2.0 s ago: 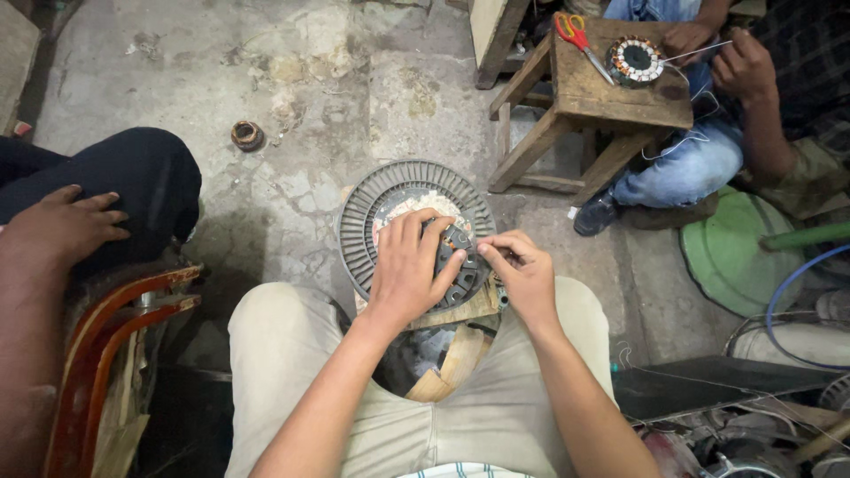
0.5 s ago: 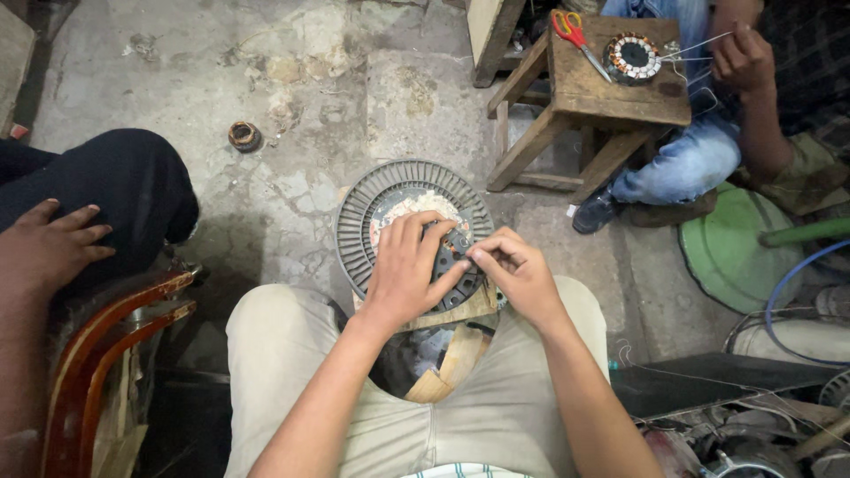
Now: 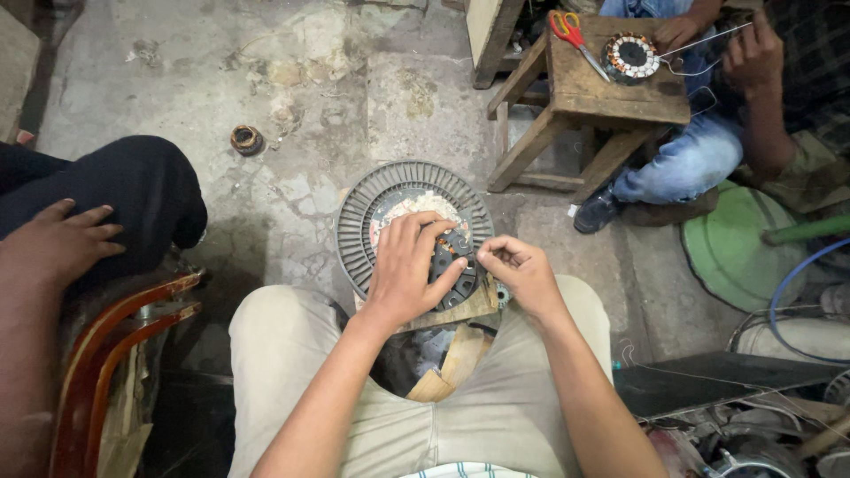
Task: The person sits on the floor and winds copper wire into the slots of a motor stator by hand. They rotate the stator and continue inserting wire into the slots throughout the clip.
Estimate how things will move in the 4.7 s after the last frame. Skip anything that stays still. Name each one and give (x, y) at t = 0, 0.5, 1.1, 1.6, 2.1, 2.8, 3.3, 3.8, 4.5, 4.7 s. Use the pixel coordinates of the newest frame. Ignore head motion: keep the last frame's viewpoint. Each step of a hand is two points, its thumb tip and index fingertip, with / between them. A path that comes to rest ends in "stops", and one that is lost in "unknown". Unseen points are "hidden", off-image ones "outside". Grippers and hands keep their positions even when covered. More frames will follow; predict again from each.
thin copper wire: (477, 255) (488, 245) (506, 242) (496, 243) (497, 269) (467, 266) (484, 249) (483, 259) (474, 278) (491, 288)
left hand: (464, 264)/(451, 222) (468, 265)/(455, 226) (470, 266)/(457, 223) (477, 263)/(473, 226) (464, 252)/(453, 217) (462, 245)/(454, 214) (468, 254)/(454, 215) stops
right hand: (482, 258)/(480, 255) (494, 252)/(491, 246) (512, 244)/(511, 241) (496, 268)/(484, 256) (500, 275)/(500, 271) (484, 268)/(471, 267) (497, 252)/(487, 250) (477, 279)/(465, 265) (476, 282)/(480, 282) (494, 290)/(496, 292)

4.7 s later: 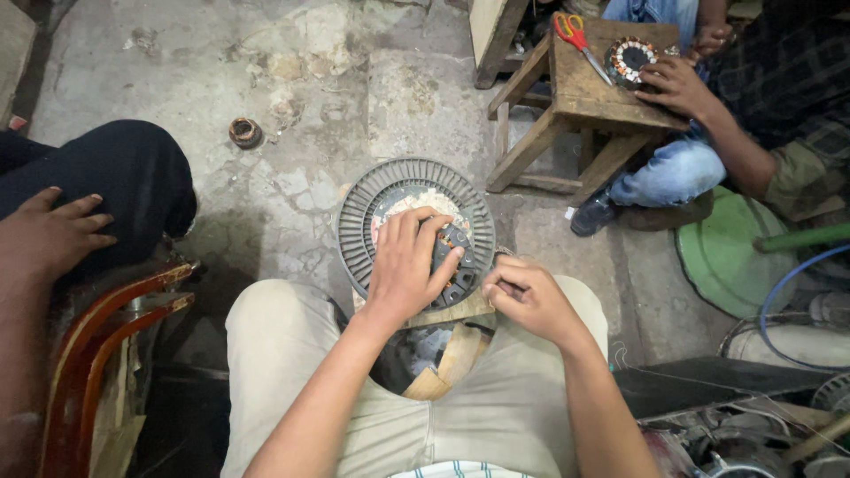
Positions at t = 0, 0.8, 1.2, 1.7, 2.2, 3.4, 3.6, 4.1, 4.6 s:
thin copper wire: (483, 288) (486, 281) (452, 280) (492, 247) (478, 249) (458, 270) (467, 253) (481, 249) (475, 282)
right hand: (486, 291)/(488, 293) (499, 287)/(496, 289) (467, 283)/(460, 280) (500, 252)/(495, 251) (482, 250)/(481, 253) (469, 278)/(466, 270) (472, 258)/(467, 254) (488, 255)/(486, 250) (481, 291)/(477, 281)

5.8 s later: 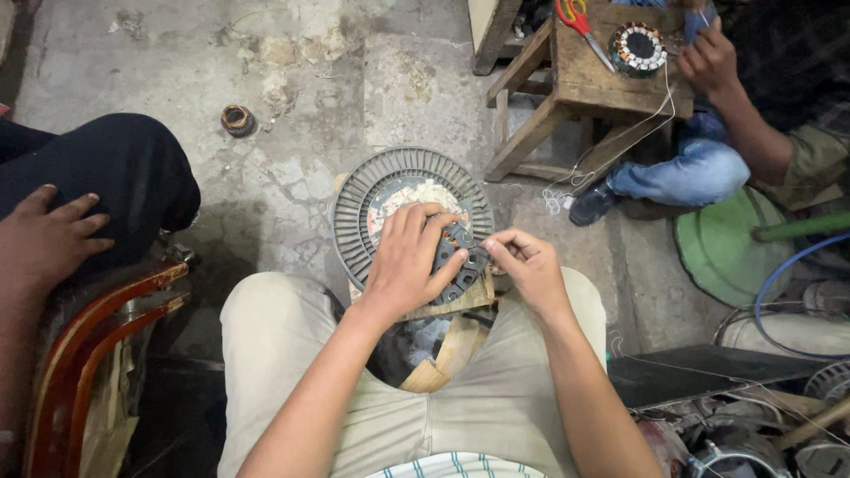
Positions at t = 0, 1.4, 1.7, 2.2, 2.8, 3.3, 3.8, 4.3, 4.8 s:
thin copper wire: (483, 243) (474, 239) (494, 243) (470, 234) (476, 243) (479, 250) (473, 255) (484, 272) (480, 260)
right hand: (491, 246)/(486, 247) (490, 247)/(477, 244) (502, 246)/(494, 246) (476, 239)/(475, 237) (478, 248)/(477, 250) (482, 254)/(485, 260) (474, 265)/(473, 257) (492, 278)/(485, 271) (487, 264)/(481, 262)

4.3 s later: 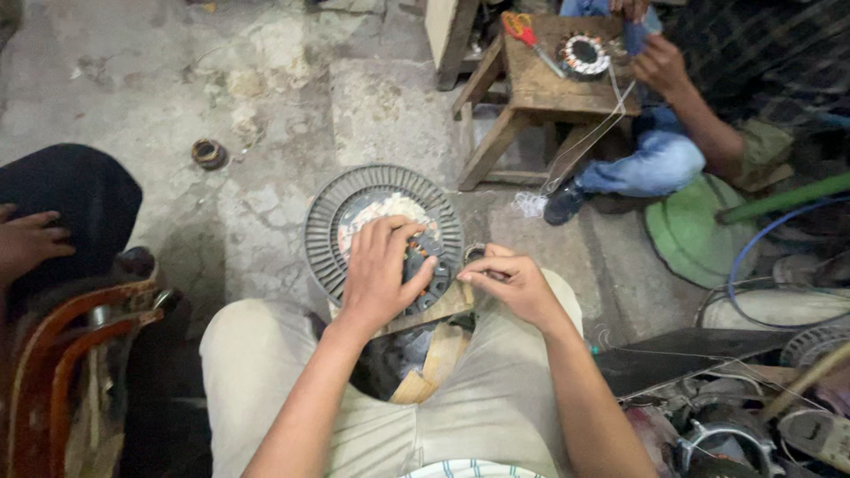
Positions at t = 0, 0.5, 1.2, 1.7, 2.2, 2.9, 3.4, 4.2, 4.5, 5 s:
thin copper wire: (460, 276) (455, 264) (455, 268) (436, 258) (454, 246) (457, 237) (456, 279) (449, 251) (459, 253) (452, 253)
right hand: (468, 281)/(461, 275) (462, 268)/(457, 266) (460, 272)/(456, 274) (446, 261)/(438, 262) (458, 245)/(460, 242) (461, 240)/(462, 240) (460, 282)/(459, 281) (458, 249)/(452, 252) (463, 254)/(461, 257) (441, 273)/(439, 260)

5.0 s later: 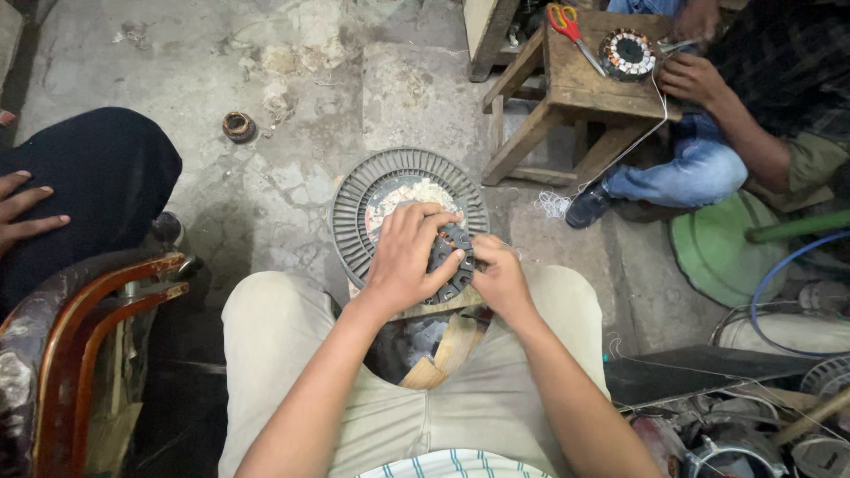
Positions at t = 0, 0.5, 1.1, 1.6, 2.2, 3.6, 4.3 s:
thin copper wire: (473, 246) (474, 272) (457, 244) (480, 242) (473, 247) (480, 267) (472, 264)
right hand: (461, 265)/(459, 251) (477, 271)/(478, 274) (462, 250)/(461, 243) (486, 246)/(483, 242) (473, 256)/(470, 248) (485, 272)/(484, 269) (475, 270)/(477, 267)

